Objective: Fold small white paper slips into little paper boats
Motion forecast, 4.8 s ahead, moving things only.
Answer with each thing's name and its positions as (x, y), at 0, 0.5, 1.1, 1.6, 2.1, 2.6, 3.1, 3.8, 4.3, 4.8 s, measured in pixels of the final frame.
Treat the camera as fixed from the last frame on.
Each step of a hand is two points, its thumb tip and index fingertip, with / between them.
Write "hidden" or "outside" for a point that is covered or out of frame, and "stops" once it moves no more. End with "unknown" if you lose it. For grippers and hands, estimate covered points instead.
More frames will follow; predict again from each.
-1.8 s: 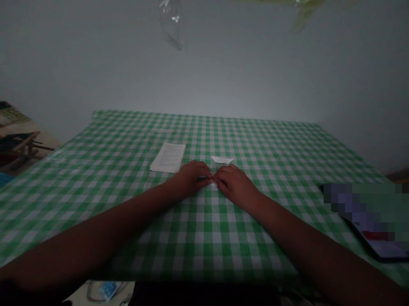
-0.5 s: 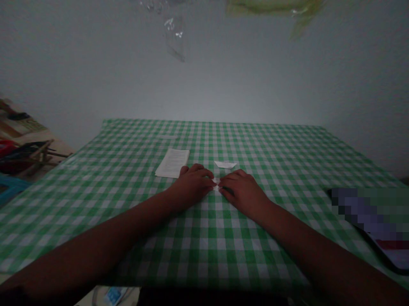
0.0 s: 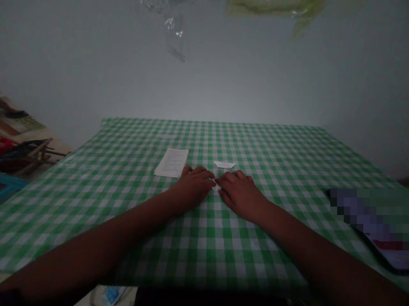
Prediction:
folded white paper slip: (216, 184) (217, 183) (217, 193) (217, 194) (217, 188) stops
left hand: (210, 188)/(214, 188) (207, 187)/(212, 188) (214, 202)/(220, 193) (215, 199)/(216, 194) (213, 187)/(210, 187) (212, 187)/(208, 188) (207, 189)/(210, 185) (213, 187)/(216, 188) stops
right hand: (221, 192)/(215, 183) (227, 194)/(217, 188) (222, 202)/(218, 196) (220, 193)/(220, 196) (222, 186)/(225, 190) (222, 187)/(219, 185) (222, 187)/(218, 185) (220, 184)/(220, 180) (225, 183)/(229, 177) (229, 182)/(230, 186)

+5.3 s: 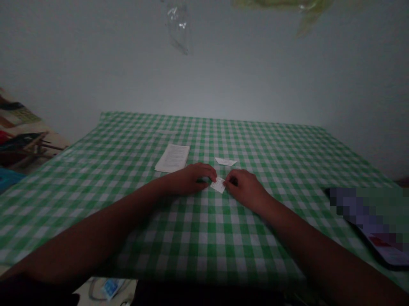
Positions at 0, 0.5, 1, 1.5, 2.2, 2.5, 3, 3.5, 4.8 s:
left hand: (209, 186)/(217, 186) (206, 179)/(214, 175) (216, 199)/(217, 189) (212, 199)/(219, 187) (211, 184)/(211, 181) (213, 183)/(213, 179) (214, 183)/(214, 184) (215, 183)/(212, 184) (210, 185)/(217, 178)
right hand: (225, 182)/(226, 185) (222, 192)/(218, 192) (222, 198)/(218, 191) (219, 194)/(215, 187) (220, 182)/(221, 186) (220, 181)/(223, 186) (219, 183)/(223, 186) (221, 179)/(224, 182) (223, 180)/(227, 179)

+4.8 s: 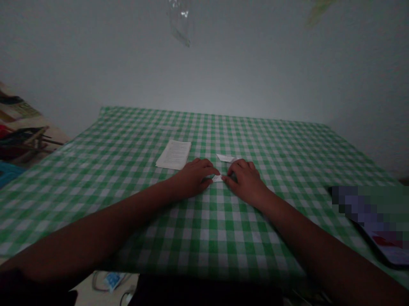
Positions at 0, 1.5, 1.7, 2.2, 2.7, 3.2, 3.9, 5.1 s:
left hand: (211, 181)/(219, 175) (210, 180)/(219, 177) (203, 178)/(218, 178) (216, 183)/(219, 180) (217, 178)/(220, 177) (221, 181)/(225, 178) stops
right hand: (224, 177)/(229, 176) (232, 185)/(221, 184) (233, 186)/(222, 184) (225, 181)/(227, 181) (226, 176)/(226, 180) (228, 174)/(225, 171) (221, 180)/(221, 174) (227, 179)/(222, 172)

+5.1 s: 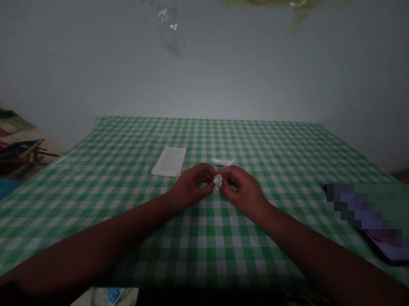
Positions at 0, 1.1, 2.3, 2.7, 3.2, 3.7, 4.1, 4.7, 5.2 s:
folded white paper slip: (218, 182) (217, 180) (215, 178) (217, 186) (218, 185) (216, 192) (218, 186) (217, 184) (217, 190)
left hand: (216, 187)/(217, 177) (217, 182)/(213, 178) (217, 183)/(214, 184) (221, 194)/(217, 197) (221, 189)/(218, 198) (216, 187)/(213, 192) (217, 187)/(215, 194) (214, 177)/(211, 196) (217, 190)/(213, 195)
right hand: (223, 183)/(217, 177) (216, 185)/(219, 176) (222, 181)/(224, 186) (224, 183)/(226, 187) (219, 181)/(226, 191) (216, 190)/(223, 197) (221, 192)/(224, 198) (220, 188)/(215, 188) (219, 187)/(218, 189)

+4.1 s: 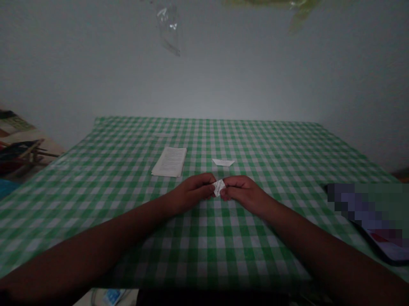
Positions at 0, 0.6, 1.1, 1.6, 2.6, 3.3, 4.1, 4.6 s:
folded white paper slip: (219, 187) (218, 185) (218, 191) (219, 180) (231, 166) (219, 174) (217, 178) (218, 180)
left hand: (218, 188)/(216, 195) (215, 177)/(211, 197) (218, 190)/(214, 196) (213, 176)/(210, 183) (207, 169)/(208, 172) (210, 174)/(208, 174) (215, 183)/(215, 179) (219, 183)/(210, 175)
right hand: (221, 192)/(224, 199) (221, 188)/(216, 189) (219, 187)/(218, 190) (224, 176)/(226, 179) (235, 168)/(237, 171) (228, 172)/(227, 173) (228, 175)/(231, 178) (221, 181)/(230, 178)

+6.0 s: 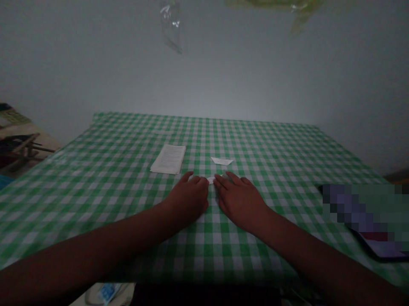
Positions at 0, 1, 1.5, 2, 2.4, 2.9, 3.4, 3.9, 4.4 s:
folded white paper slip: (212, 180) (214, 179) (210, 183) (221, 180) (231, 170) (230, 168) (225, 174) (223, 172) (221, 175)
small white paper boat: (222, 161) (222, 161) (222, 161) (222, 161) (219, 161) (217, 172) (217, 173) stops
left hand: (206, 197)/(208, 192) (202, 199)/(200, 201) (198, 185)/(198, 187) (206, 176)/(212, 166) (219, 165)/(220, 162) (215, 174)/(219, 172) (222, 178)/(220, 167) (215, 168)/(216, 166) (215, 167)/(215, 165)
right hand: (220, 196)/(213, 183) (222, 188)/(217, 175) (217, 186)/(216, 187) (223, 181)/(222, 181) (232, 170)/(231, 168) (232, 168)/(233, 170) (226, 173)/(227, 173) (225, 174)/(227, 175) (223, 177)/(226, 178)

